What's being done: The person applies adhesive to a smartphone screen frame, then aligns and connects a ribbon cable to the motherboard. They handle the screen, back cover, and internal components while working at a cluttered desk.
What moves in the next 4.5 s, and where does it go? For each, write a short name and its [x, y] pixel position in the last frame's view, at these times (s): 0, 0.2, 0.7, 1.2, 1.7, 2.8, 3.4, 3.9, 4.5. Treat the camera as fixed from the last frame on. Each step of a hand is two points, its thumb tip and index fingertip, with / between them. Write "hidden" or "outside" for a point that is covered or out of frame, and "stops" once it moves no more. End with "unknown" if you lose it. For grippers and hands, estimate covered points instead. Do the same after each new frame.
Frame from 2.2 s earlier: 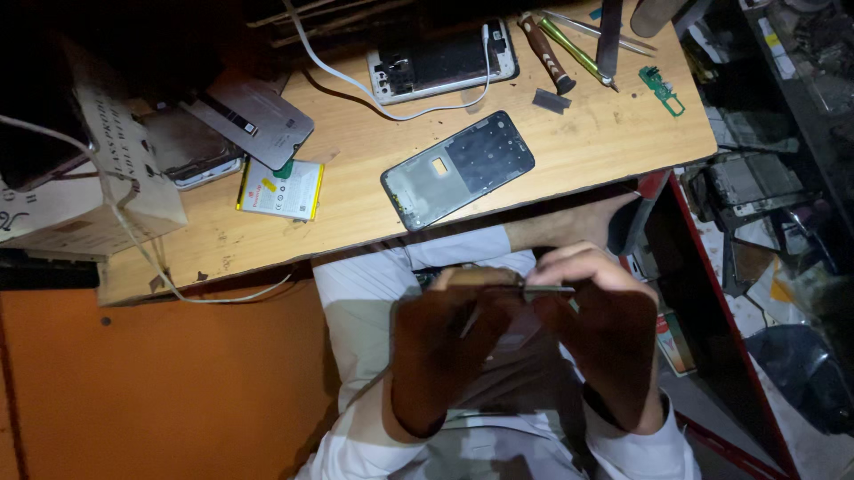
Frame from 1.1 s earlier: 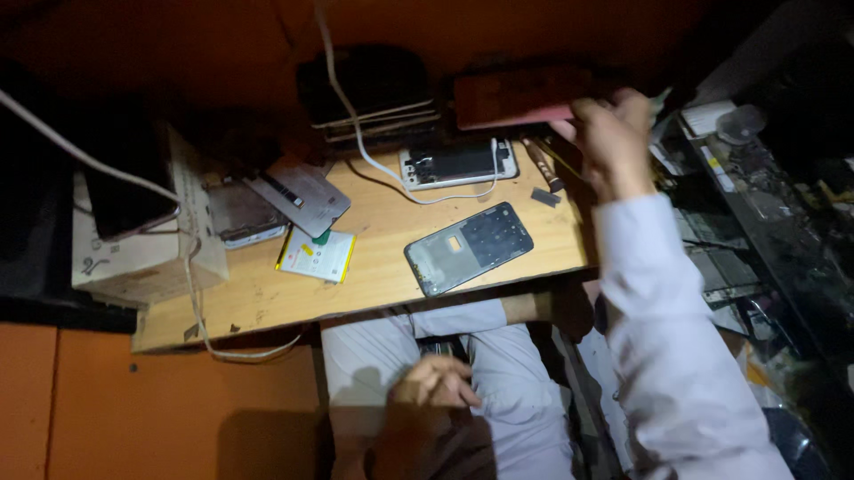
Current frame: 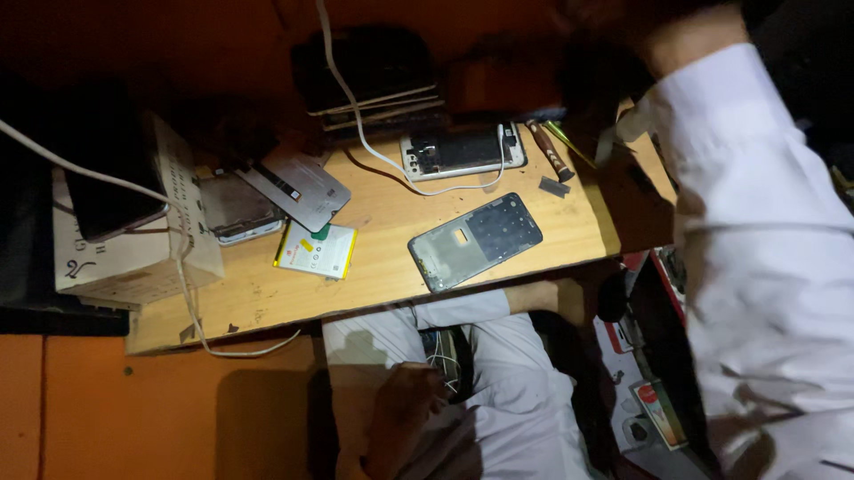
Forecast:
yellow T7000 glue tube: hidden hidden [590, 423] [616, 450] [776, 433] [586, 275] [492, 239] [486, 239] [483, 238]
left hand: [434, 373]/[437, 375] [453, 384]/[454, 380] [517, 440]/[518, 423] [529, 453]/[520, 440] [545, 453]/[533, 434] [453, 302]/[393, 245] [443, 295]/[405, 250] [443, 293]/[415, 254] [441, 298]/[422, 256]

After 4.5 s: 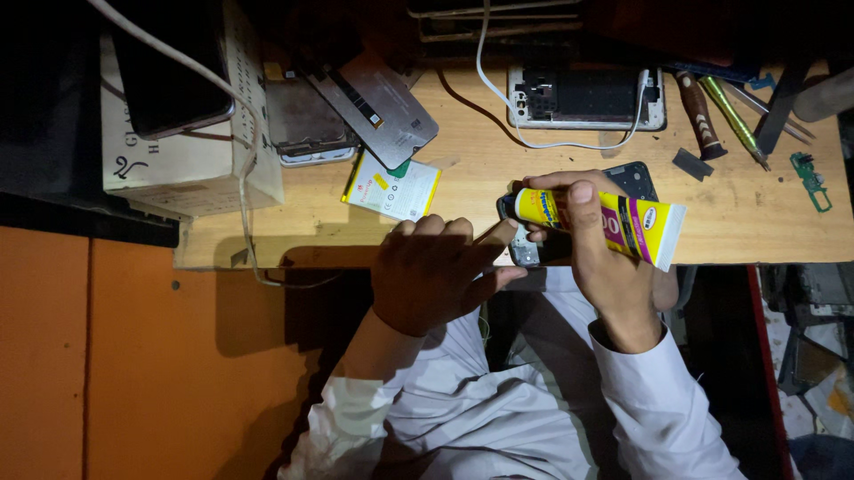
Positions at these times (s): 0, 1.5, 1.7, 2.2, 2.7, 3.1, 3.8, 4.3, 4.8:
yellow T7000 glue tube: [596, 220] [611, 192] [623, 188] [667, 176] [710, 167] [739, 166] [765, 188] [757, 187] [764, 193]
left hand: [518, 277]/[509, 225] [516, 264]/[508, 243] [520, 262]/[508, 240] [527, 260]/[507, 237] [523, 262]/[510, 224] [525, 262]/[511, 220] [513, 262]/[500, 252] [514, 263]/[504, 249] [516, 266]/[498, 255]
right hand: [583, 183]/[541, 187] [606, 149]/[570, 169] [622, 144]/[584, 165] [672, 130]/[639, 155] [724, 120]/[675, 142] [756, 124]/[715, 138] [743, 145]/[706, 150] [736, 148]/[700, 151] [745, 154]/[707, 160]

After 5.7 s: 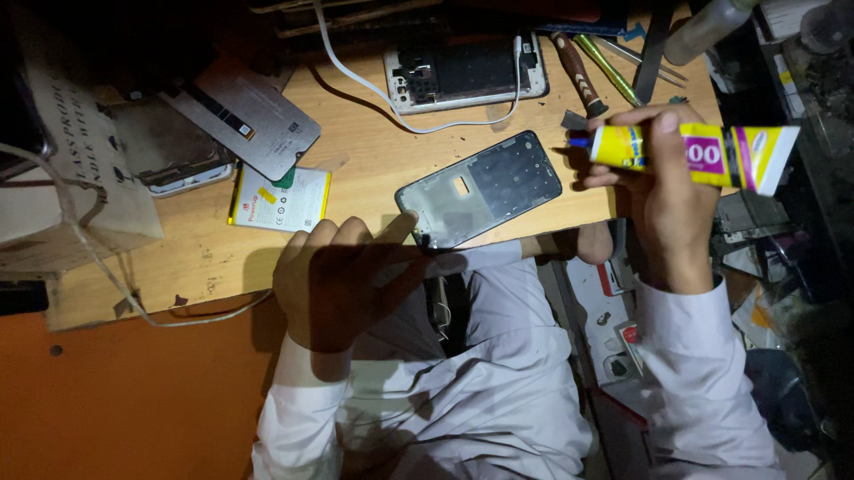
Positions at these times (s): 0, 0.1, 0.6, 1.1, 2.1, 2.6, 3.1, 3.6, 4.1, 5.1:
yellow T7000 glue tube: [687, 152] [680, 162] [645, 166] [649, 170] [657, 213] [653, 217] [661, 224] [654, 219] [655, 223] [665, 226]
left hand: [431, 258]/[411, 231] [428, 257]/[412, 232] [427, 259]/[410, 225] [425, 260]/[409, 221] [422, 250]/[365, 260] [423, 255]/[365, 259] [423, 254]/[399, 232] [429, 250]/[378, 255] [425, 256]/[406, 222] [426, 256]/[406, 220]
right hand: [664, 113]/[626, 123] [653, 124]/[620, 133] [616, 134]/[591, 135] [620, 133]/[596, 138] [629, 173]/[607, 165] [628, 179]/[605, 172] [634, 186]/[612, 182] [626, 183]/[606, 176] [628, 187]/[609, 180] [639, 189]/[614, 186]

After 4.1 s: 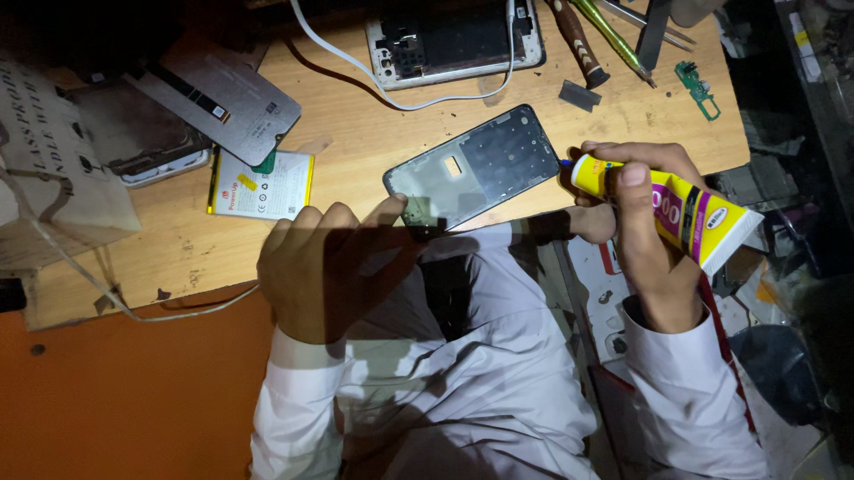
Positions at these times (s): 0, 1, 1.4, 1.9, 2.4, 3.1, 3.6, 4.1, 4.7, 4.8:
yellow T7000 glue tube: [660, 204] [670, 207] [674, 208] [541, 237] [474, 207] [450, 194] [445, 209] [468, 235] [532, 225] [518, 236]
left hand: [418, 242]/[396, 207] [419, 242]/[396, 205] [417, 244]/[393, 216] [405, 242]/[382, 206] [403, 251]/[354, 238] [401, 252]/[350, 203] [399, 248]/[351, 203] [409, 255]/[357, 199] stops
right hand: [632, 165]/[611, 158] [643, 168]/[617, 165] [645, 169]/[620, 169] [505, 210]/[479, 211] [435, 172]/[424, 169] [411, 157]/[396, 160] [406, 171]/[394, 184] [429, 199]/[411, 208] [491, 186]/[468, 195] [479, 200]/[460, 205]

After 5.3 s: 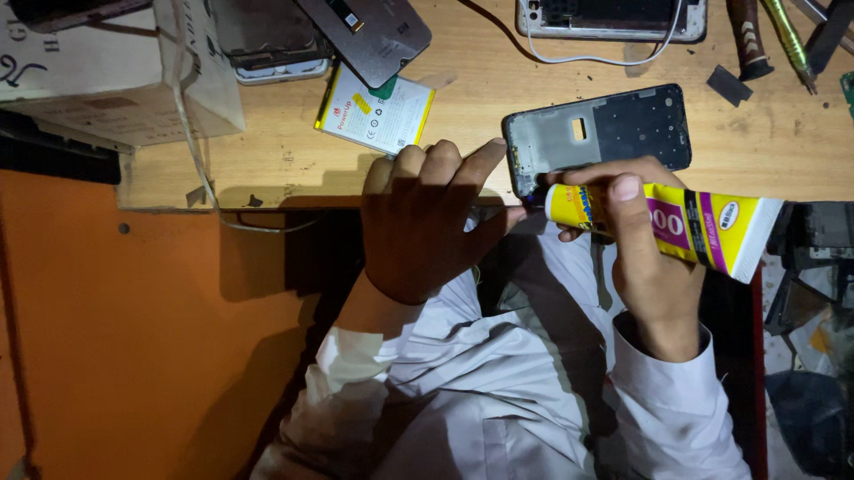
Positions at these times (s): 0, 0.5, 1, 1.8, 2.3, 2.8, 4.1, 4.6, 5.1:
yellow T7000 glue tube: [658, 221] [677, 212] [718, 273] outside outside [806, 201] [688, 119] [723, 101] [777, 79]
gray phone screen frame: [596, 140] [595, 138] [599, 147] [639, 142] [638, 143] [635, 149] stops
left hand: [518, 215]/[496, 145] [523, 215]/[522, 145] [565, 233]/[504, 112] [686, 323]/[683, 242] [612, 220]/[535, 158] [606, 241]/[527, 129] [592, 229]/[540, 125] [595, 220]/[546, 126] [590, 221]/[550, 124]
right hand: [627, 178]/[581, 180] [651, 168]/[603, 175] [761, 240]/[681, 230] outside/[791, 5] outside [826, 156]/[724, 157] [667, 73]/[613, 104] [711, 53]/[660, 81] [780, 22]/[728, 59]

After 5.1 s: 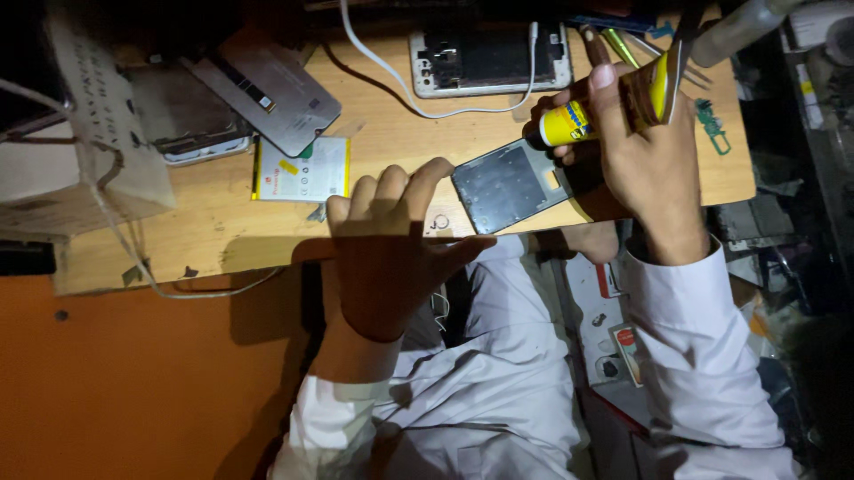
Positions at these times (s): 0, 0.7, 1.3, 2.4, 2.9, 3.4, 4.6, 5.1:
yellow T7000 glue tube: [614, 107] [676, 77] [709, 83] [707, 340] [738, 397] [767, 420] [710, 370] [706, 369]
blue glue cap: hidden hidden hidden [401, 234] [577, 367] [618, 385] [571, 368] [574, 375]
left hand: [498, 241]/[443, 166] [504, 241]/[446, 164] [508, 242]/[445, 161] [449, 255]/[419, 196] [575, 389]/[591, 352] [614, 406]/[636, 374] [588, 378]/[595, 300] [590, 375]/[596, 353]
right hand: [598, 67]/[579, 96] [674, 40]/[653, 68] [699, 52]/[672, 67] [699, 343]/[686, 294] [712, 412]/[676, 345] [725, 429]/[689, 370] [667, 384]/[637, 324] [657, 382]/[633, 321]

